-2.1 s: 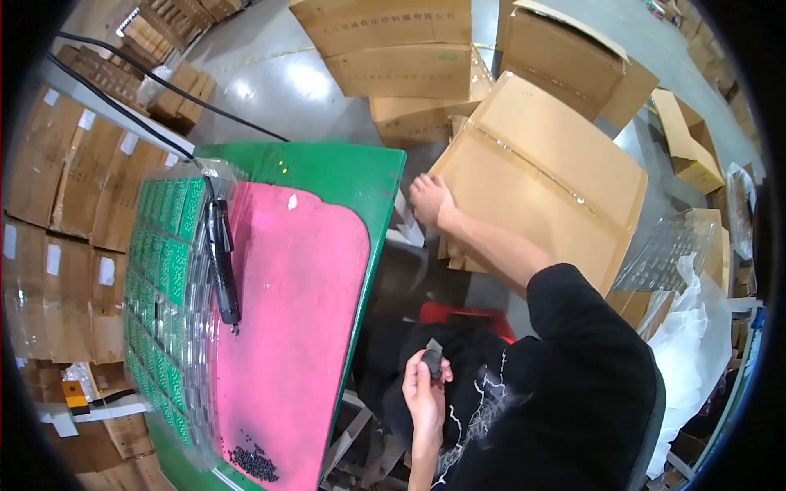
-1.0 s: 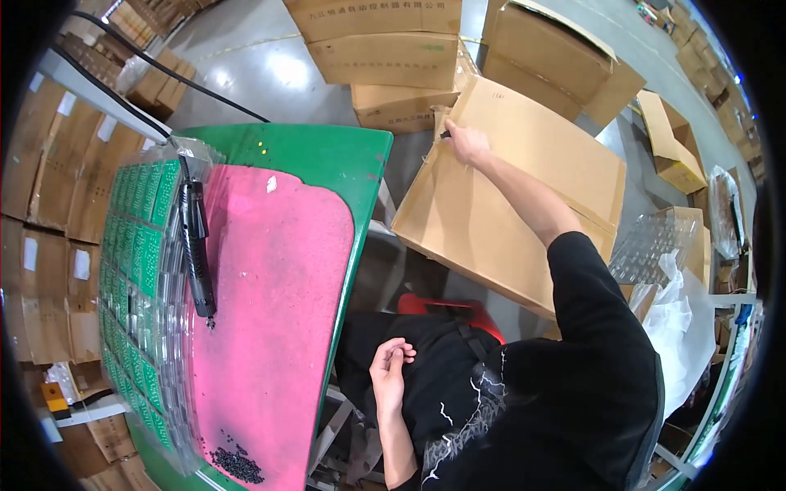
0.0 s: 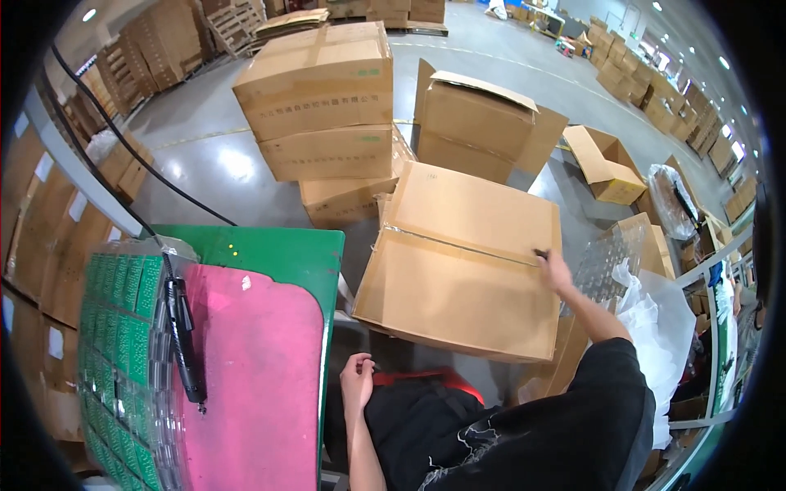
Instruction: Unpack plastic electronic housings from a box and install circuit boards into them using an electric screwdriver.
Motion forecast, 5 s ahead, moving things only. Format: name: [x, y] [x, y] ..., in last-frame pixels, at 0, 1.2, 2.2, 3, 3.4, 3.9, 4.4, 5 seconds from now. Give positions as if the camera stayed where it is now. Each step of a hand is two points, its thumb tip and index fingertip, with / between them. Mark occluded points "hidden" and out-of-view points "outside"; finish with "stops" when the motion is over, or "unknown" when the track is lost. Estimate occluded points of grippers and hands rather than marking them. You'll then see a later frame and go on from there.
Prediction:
large cardboard box: [464, 258] [481, 262] [468, 272] [475, 285] [473, 287] [469, 284] [474, 276] [464, 276]
small dark box cutter: [540, 254] [478, 242] [538, 269] [567, 303] [561, 307] [559, 303] [562, 300] [556, 337]
left hand: [368, 361]/[369, 357] [451, 399]/[408, 338] [472, 324]/[448, 302] [432, 367]/[434, 357] [431, 364]/[432, 356] [451, 381]/[439, 374] [440, 354]/[442, 341] [445, 359]/[440, 344]
right hand: [539, 257]/[545, 254] [478, 249]/[487, 246] [541, 267]/[542, 267] [566, 301]/[569, 299] [565, 305]/[564, 301] [561, 300]/[555, 300] [563, 296]/[558, 299] [558, 333]/[556, 342]

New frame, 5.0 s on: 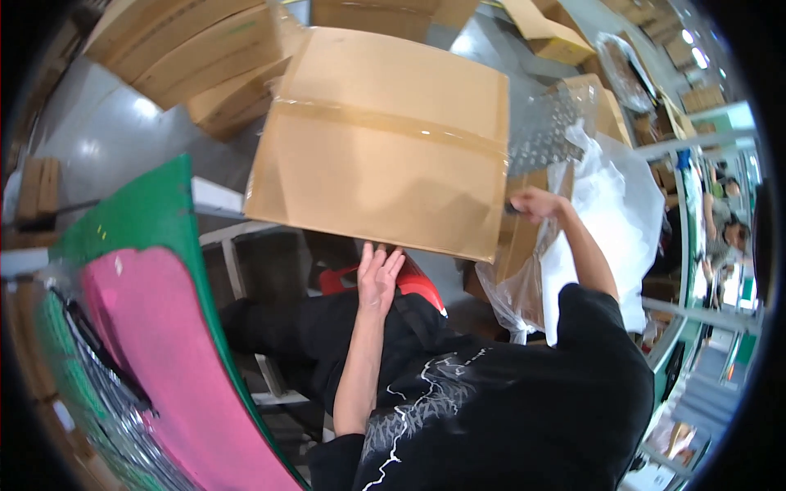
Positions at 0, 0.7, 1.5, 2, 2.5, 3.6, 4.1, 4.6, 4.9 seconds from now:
large cardboard box: [383, 147] [377, 161] [382, 156] [385, 154] [394, 189] [413, 133] [398, 175] [389, 173] [391, 179]
small dark box cutter: [511, 206] [288, 84] [411, 87] [474, 57] [526, 117] [580, 131] [491, 150] [426, 50] [399, 101]
left hand: [380, 253]/[373, 232] [394, 242]/[382, 228] [400, 226]/[379, 222] [406, 208]/[381, 201] [455, 220]/[405, 194] [385, 192]/[366, 195] [363, 230]/[343, 231] [365, 235]/[343, 218] [370, 213]/[353, 196]
right hand: [513, 202]/[512, 211] [293, 84]/[283, 83] [407, 88]/[420, 85] [470, 65]/[480, 54] [521, 134]/[515, 139] [575, 130]/[576, 132] [485, 159]/[484, 166] [410, 49]/[398, 55] [390, 100]/[391, 117]

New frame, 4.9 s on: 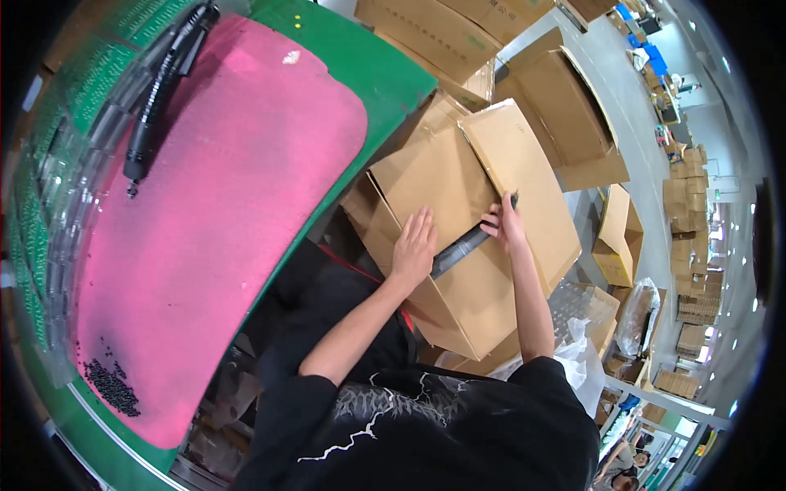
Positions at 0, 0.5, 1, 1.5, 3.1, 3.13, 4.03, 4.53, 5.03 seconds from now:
large cardboard box: [461, 239] [463, 241] [468, 234] [468, 237] [477, 240] [476, 239] [478, 199] stops
small dark box cutter: [513, 200] [476, 124] [462, 120] [481, 108] [706, 189] [682, 195] [454, 59] [479, 230] [505, 239]
left hand: [428, 245]/[429, 223] [427, 242]/[426, 199] [459, 259]/[468, 243] [463, 260]/[464, 250] [456, 244]/[464, 229] [456, 230]/[461, 214] [333, 256]/[334, 240] [340, 259]/[344, 255] [335, 266]/[341, 263]
right hand: [510, 193]/[497, 203] [482, 127]/[482, 119] [468, 117]/[457, 116] [492, 110]/[483, 106] [693, 153]/[691, 149] [669, 163]/[672, 158] [463, 55]/[473, 35] [467, 232]/[475, 227] [506, 248]/[511, 244]

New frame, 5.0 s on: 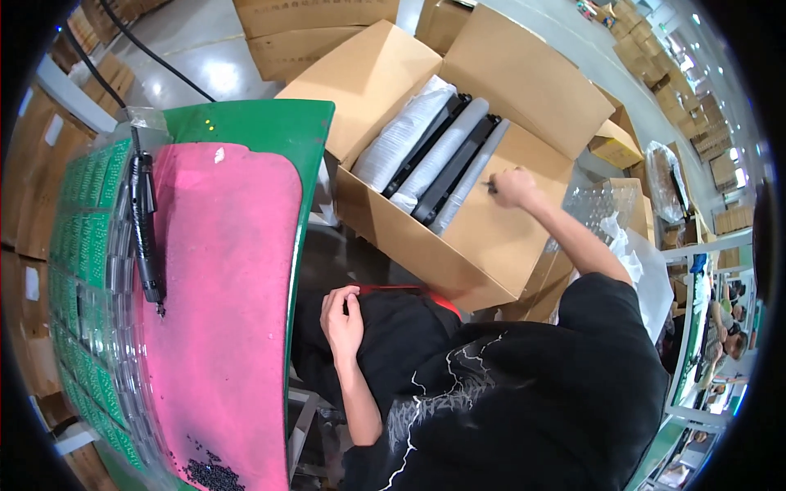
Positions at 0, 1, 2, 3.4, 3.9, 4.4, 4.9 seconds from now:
large cardboard box: [448, 172] [463, 193] [426, 185] stops
small dark box cutter: [491, 187] [595, 241] [247, 490] outside stops
black plastic housing: hidden hidden hidden [473, 77] [338, 84] [225, 342] [223, 356]
green circuit board: [93, 248] [93, 248] [93, 248] [93, 248] [93, 248] [93, 248] [82, 286]
left hand: [353, 293]/[356, 288] [357, 294]/[361, 289] [258, 490]/outside unknown
right hand: [495, 193]/[498, 188] [586, 251]/[592, 248] [445, 165]/[439, 143] [518, 61]/[517, 50] outside [114, 270]/[87, 257] [76, 270]/[72, 276]

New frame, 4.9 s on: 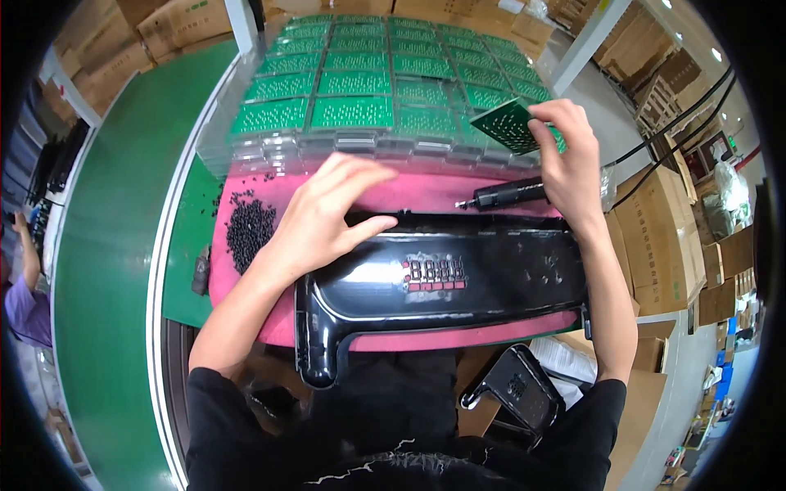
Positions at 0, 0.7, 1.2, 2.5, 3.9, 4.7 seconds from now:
green circuit board: [511, 126] [452, 250] [438, 318] [434, 271] stops
black electric screwdriver: [516, 193] [516, 193] [516, 193] [516, 193] [541, 166] [538, 287]
left hand: [388, 228]/[392, 177] [393, 300]/[413, 218] [389, 331]/[422, 279] [388, 302]/[406, 246] [295, 234]/[294, 225] [387, 275]/[391, 265]
right hand: [531, 126]/[526, 119] [512, 219]/[492, 195] [481, 338]/[483, 303] [475, 294]/[477, 251] [565, 143]/[550, 127] [655, 338]/[631, 257]

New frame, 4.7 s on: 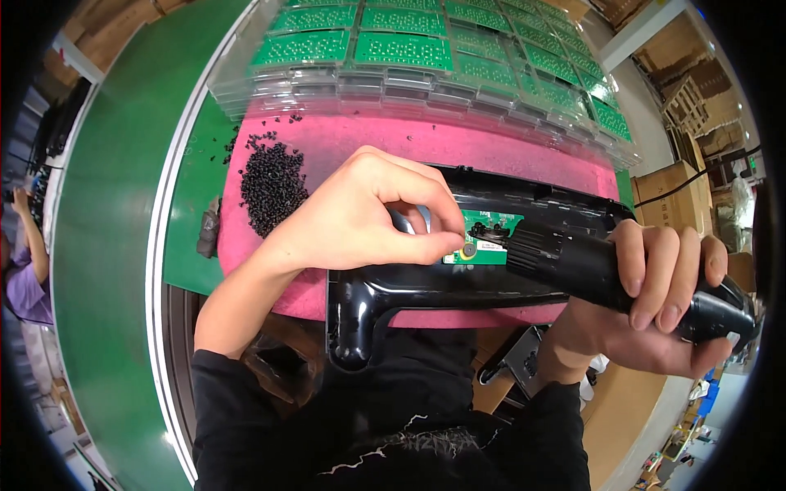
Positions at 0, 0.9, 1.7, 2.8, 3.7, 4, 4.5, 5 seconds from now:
black electric screwdriver: [620, 280] [630, 271] [625, 209] [607, 280] [581, 216] [570, 195] [581, 220] [592, 251]
pinch of small black screws: [467, 236] [462, 241] hidden [472, 246] hidden hidden [451, 229] [462, 237]
left hand: [444, 244]/[450, 232] [457, 241]/[461, 229] [450, 254]/[439, 248] [453, 251]/[464, 238] [447, 203]/[428, 205] [442, 211]/[431, 207] [442, 232]/[438, 220] [447, 238]/[455, 226]
right hand: [720, 353]/[715, 269] [713, 350]/[687, 253] [670, 200]/[616, 173] [709, 360]/[694, 281] [657, 228]/[580, 174] [616, 202]/[543, 161] [670, 237]/[595, 176] [706, 302]/[652, 221]

